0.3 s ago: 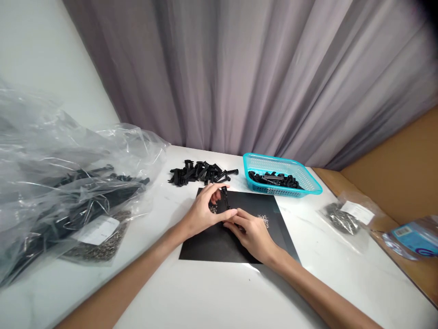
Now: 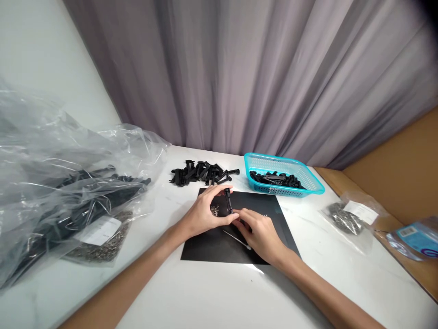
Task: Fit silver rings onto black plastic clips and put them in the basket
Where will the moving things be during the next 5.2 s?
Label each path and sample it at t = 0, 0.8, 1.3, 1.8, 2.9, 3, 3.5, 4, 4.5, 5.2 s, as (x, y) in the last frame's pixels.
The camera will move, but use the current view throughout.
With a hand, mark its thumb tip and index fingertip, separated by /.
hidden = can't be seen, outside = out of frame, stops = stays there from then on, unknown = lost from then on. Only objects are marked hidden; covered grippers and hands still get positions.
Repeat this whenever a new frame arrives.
black plastic clip: (229, 201) (234, 210) (234, 211) (233, 212) (235, 210) (236, 211) (236, 212) (238, 211) (238, 215) (240, 210)
left hand: (235, 214)/(235, 187) (237, 223)/(239, 196) (237, 226)/(239, 196) (234, 225)/(240, 198) (232, 219)/(242, 196) (233, 219)/(243, 196) (233, 219)/(245, 197) (236, 219)/(246, 196) (236, 221)/(250, 200) (243, 223)/(247, 194)
right hand: (235, 219)/(230, 219) (243, 221)/(240, 221) (248, 216)/(242, 219) (245, 218)/(243, 222) (240, 224)/(239, 226) (242, 223)/(239, 225) (247, 226)/(238, 230) (244, 223)/(241, 226) (247, 230)/(239, 234) (249, 218)/(247, 223)

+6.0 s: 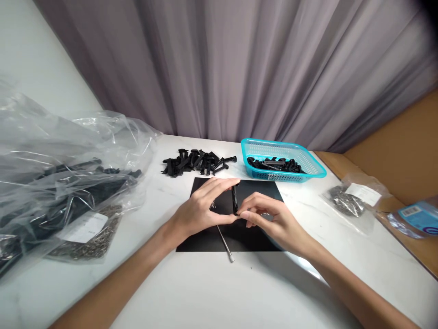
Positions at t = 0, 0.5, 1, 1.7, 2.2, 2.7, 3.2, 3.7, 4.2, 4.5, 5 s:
black plastic clip: (235, 199) (236, 207) (235, 208) (230, 193) (226, 192) (229, 200) stops
thin silver metal tool: (224, 242) (224, 242) (224, 242) (224, 241) (246, 231) (255, 197) (249, 202) (247, 205) (246, 203) (246, 204) (246, 208)
left hand: (234, 208)/(243, 182) (236, 214)/(247, 190) (235, 215)/(244, 193) (235, 211)/(233, 177) (233, 207)/(229, 179) (235, 217)/(231, 190) (237, 217)/(232, 192) stops
right hand: (243, 213)/(240, 218) (239, 218)/(241, 222) (236, 222)/(241, 223) (222, 240)/(228, 237) (252, 236)/(244, 233) (257, 190)/(256, 196) (252, 197)/(254, 198) (249, 203)/(250, 205) (251, 200)/(252, 201) (251, 201)/(252, 203) (249, 205)/(251, 208)

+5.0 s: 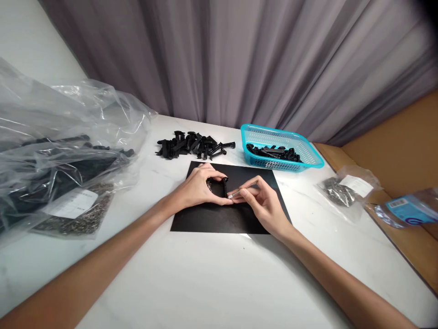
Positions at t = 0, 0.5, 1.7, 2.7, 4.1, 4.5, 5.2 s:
black plastic clip: (224, 187) (225, 188) (228, 186) (237, 203) (240, 202) stops
thin silver metal tool: (241, 191) (267, 174) (276, 178) (268, 186) hidden hidden (260, 200)
left hand: (230, 202)/(228, 178) (230, 204)/(228, 180) (234, 201)/(233, 175) (239, 225)/(240, 192) (245, 223)/(243, 190) (246, 218)/(243, 186) (246, 216)/(242, 188)
right hand: (244, 190)/(245, 192) (270, 170)/(266, 176) (264, 178)/(261, 177) (252, 191)/(251, 194) (251, 190)/(248, 190) (252, 186)/(251, 188) (248, 190)/(245, 190)

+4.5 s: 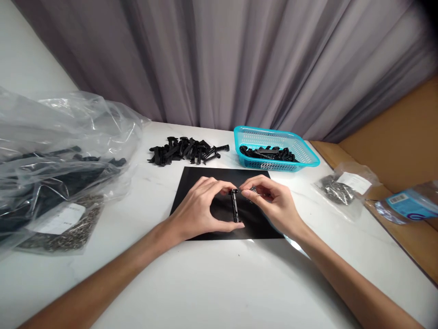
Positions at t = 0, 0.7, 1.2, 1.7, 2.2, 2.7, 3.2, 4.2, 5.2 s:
black plastic clip: (235, 206) (233, 208) (234, 207) (234, 209) (232, 215) (232, 209) stops
thin silver metal tool: hidden (252, 207) (253, 209) (255, 200) (257, 192) (258, 185) (247, 193) (246, 194) (261, 185)
left hand: (240, 225)/(236, 192) (240, 223)/(235, 194) (240, 221)/(237, 195) (238, 220)/(235, 194) (234, 224)/(233, 202) stops
right hand: (245, 192)/(244, 194) (241, 195)/(238, 196) (242, 196)/(237, 198) (242, 197)/(237, 201) (238, 205)/(231, 209) (259, 178)/(248, 188) (247, 186)/(243, 193) (245, 190)/(240, 195) (264, 174)/(256, 189)

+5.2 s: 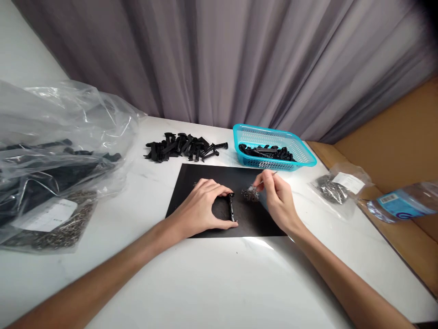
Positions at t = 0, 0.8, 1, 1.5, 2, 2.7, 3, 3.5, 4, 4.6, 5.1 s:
black plastic clip: (231, 207) (230, 187) (255, 146) hidden hidden hidden hidden hidden hidden hidden hidden
black plastic clip: (210, 154) (210, 154) (210, 154) (210, 154) (204, 161) (191, 167) (195, 171) (199, 171) (206, 174) (213, 179) (219, 180)
thin silver metal tool: (260, 184) (243, 192) (268, 160) (217, 170) hidden hidden hidden hidden hidden (239, 193) (242, 190)
left hand: (236, 226)/(233, 197) (231, 212)/(229, 174) (212, 177)/(209, 165) (191, 169)/(192, 173) (203, 173)/(198, 162) (199, 166)/(198, 153) (201, 167)/(198, 162) (205, 162)/(209, 160) (204, 161)/(206, 162) (222, 190)/(219, 182) (225, 197)/(225, 168)
right hand: (264, 172)/(255, 188) (231, 199)/(231, 196) (255, 158)/(254, 156) (221, 165)/(215, 164) (204, 161)/(206, 164) (213, 193)/(198, 182) (211, 192)/(199, 184) (215, 197)/(209, 188) (227, 192)/(226, 197) (229, 194)/(229, 190) (231, 191)/(231, 193)

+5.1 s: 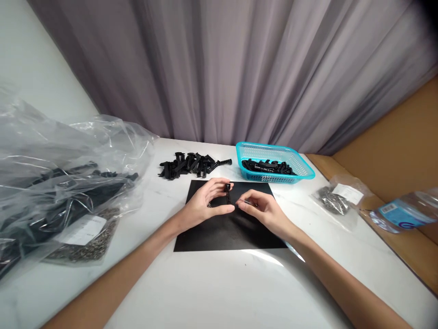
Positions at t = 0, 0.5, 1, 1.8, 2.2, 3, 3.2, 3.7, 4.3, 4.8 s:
black plastic clip: (228, 194) (228, 197) (228, 198) (230, 201) (230, 201) (232, 211) (230, 209) stops
thin silver metal tool: (249, 203) (251, 202) (251, 201) (245, 208) (245, 209) (248, 214) (246, 211) (250, 201) (245, 206) (246, 206)
left hand: (234, 209)/(232, 183) (235, 214)/(234, 186) (229, 211)/(231, 183) (228, 211)/(235, 187) (227, 211)/(234, 189) (228, 217)/(241, 200) (227, 221)/(235, 197) (234, 222)/(231, 198) (232, 220)/(228, 199) (231, 219)/(229, 199)
right hand: (239, 204)/(239, 205) (240, 204)/(238, 204) (239, 205)/(235, 202) (233, 209)/(234, 212) (235, 214)/(231, 216) (232, 223)/(235, 223) (233, 222)/(235, 220) (244, 198)/(240, 209) (239, 208)/(237, 213) (239, 206)/(236, 215)

